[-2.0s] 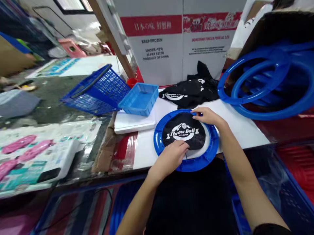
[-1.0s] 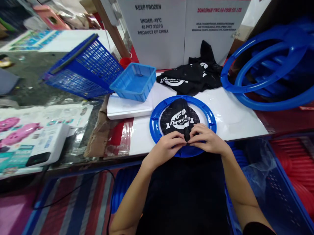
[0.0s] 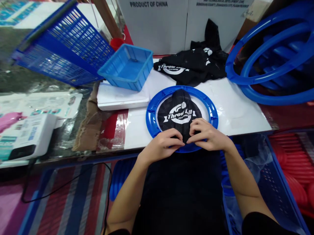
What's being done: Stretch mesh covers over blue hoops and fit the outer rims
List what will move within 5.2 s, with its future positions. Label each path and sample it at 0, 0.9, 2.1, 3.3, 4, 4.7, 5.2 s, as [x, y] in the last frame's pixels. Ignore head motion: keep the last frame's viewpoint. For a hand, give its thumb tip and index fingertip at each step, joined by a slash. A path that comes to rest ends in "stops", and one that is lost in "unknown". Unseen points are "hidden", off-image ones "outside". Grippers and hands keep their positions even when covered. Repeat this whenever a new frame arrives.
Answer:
blue plastic hoop: [182, 119] [182, 120] [188, 131] [187, 133] stops
black Throw Ball mesh cover: [180, 116] [180, 116] [188, 124] [186, 124] stops
left hand: [181, 143]/[185, 147] [176, 123]/[174, 123] [180, 109]/[180, 108] [183, 99]/[184, 101] [183, 98]/[183, 101] [182, 97]/[183, 101] [183, 99]/[181, 102]
right hand: [193, 139]/[187, 145] [193, 139]/[188, 145] [190, 99]/[186, 102] [188, 99]/[189, 100] [188, 96]/[189, 100] [187, 97]/[189, 101] [201, 91]/[202, 93]

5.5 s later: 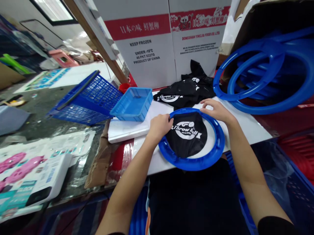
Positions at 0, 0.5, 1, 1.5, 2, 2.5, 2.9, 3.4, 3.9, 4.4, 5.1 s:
blue plastic hoop: [191, 139] [191, 129] [182, 150] [185, 160] [185, 163] [186, 164] [185, 163] [186, 165] [187, 165] [187, 164] [189, 156]
black Throw Ball mesh cover: [186, 133] [186, 127] [179, 146] [183, 155] [183, 158] [185, 157] [184, 156] [184, 157] [185, 156] [186, 156] [188, 149]
left hand: [172, 119]/[169, 121] [169, 118]/[168, 118] [173, 117]/[171, 117] [189, 134]/[188, 132] [182, 127]/[181, 129] [182, 126]/[182, 128] [184, 128]/[186, 127] [183, 126]/[184, 129] [183, 126]/[183, 128] [183, 126]/[183, 128] [179, 133]/[176, 132]
right hand: [200, 109]/[203, 111] [198, 119]/[201, 119] [194, 126]/[194, 127] [190, 131]/[191, 131] [188, 135]/[184, 130] [188, 131]/[191, 129] [188, 127]/[189, 127] [187, 126]/[188, 127] [186, 125]/[187, 126] [187, 125]/[189, 125] [188, 128]/[185, 127]

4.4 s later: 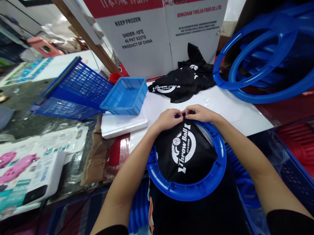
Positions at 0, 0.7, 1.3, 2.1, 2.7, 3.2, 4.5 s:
blue plastic hoop: [186, 157] [188, 148] stops
black Throw Ball mesh cover: [184, 149] [187, 142] stops
left hand: [180, 118]/[181, 120] [177, 126]/[174, 124] [169, 123]/[168, 123] [166, 117]/[168, 117] [167, 122]/[167, 120] [167, 119]/[169, 121] [167, 118]/[168, 117]
right hand: [185, 117]/[187, 117] [186, 120]/[183, 119] [185, 117]/[182, 117] [185, 110]/[186, 112] stops

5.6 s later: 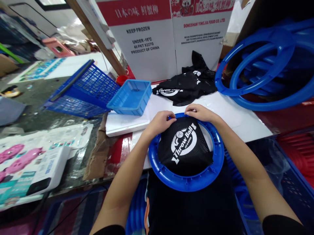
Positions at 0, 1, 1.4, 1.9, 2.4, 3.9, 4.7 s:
blue plastic hoop: [186, 151] [184, 153] [184, 153] [183, 153] [184, 153] [196, 144] [192, 143]
black Throw Ball mesh cover: [184, 145] [182, 146] [182, 145] [181, 146] [181, 146] [193, 140] [189, 137]
left hand: [175, 119]/[176, 120] [174, 117]/[175, 114] [174, 117]/[175, 115] [178, 119]/[179, 120] [175, 120]/[178, 121] [178, 122]/[177, 122] [174, 117]/[175, 118]
right hand: [186, 114]/[185, 116] [180, 116]/[181, 118] [180, 116]/[181, 118] [179, 115]/[179, 118] [180, 116]/[179, 118] [205, 125]/[204, 121] [198, 113]/[199, 114]

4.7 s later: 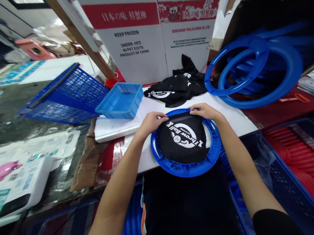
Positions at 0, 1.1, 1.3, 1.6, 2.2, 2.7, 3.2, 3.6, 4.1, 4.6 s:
blue plastic hoop: [186, 142] [186, 141] [186, 141] [185, 143] [185, 143] [185, 146] [185, 149] stops
black Throw Ball mesh cover: [183, 137] [183, 137] [183, 137] [182, 138] [182, 138] [182, 141] [182, 143] stops
right hand: [189, 113]/[191, 114] [192, 111]/[191, 112] [192, 112]/[192, 113] [193, 114]/[194, 116] [190, 111]/[188, 112] [185, 117]/[185, 118] [183, 114]/[184, 117] [182, 116]/[184, 117] [184, 116]/[185, 117] [186, 116]/[186, 118]

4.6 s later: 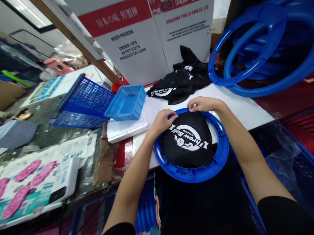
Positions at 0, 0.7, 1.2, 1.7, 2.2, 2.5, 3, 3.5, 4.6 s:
blue plastic hoop: [191, 145] [191, 145] [191, 145] [190, 145] [190, 147] [190, 149] [190, 149] [192, 149] [185, 148]
black Throw Ball mesh cover: [187, 140] [187, 139] [186, 140] [185, 140] [186, 141] [187, 143] [187, 142] [190, 144] [182, 144]
left hand: [177, 116]/[178, 117] [176, 114]/[177, 115] [175, 112]/[177, 115] [175, 113]/[176, 113] [174, 117]/[178, 118] [175, 117]/[177, 119] [175, 119]/[177, 119] [172, 122]/[168, 123] [173, 115]/[174, 117]
right hand: [190, 112]/[189, 114] [183, 113]/[182, 113] [180, 111]/[179, 113] [181, 111]/[179, 113] [182, 112]/[180, 114] [184, 110]/[183, 112] [186, 112]/[184, 113] [191, 114]/[190, 114] [187, 127]/[183, 124]

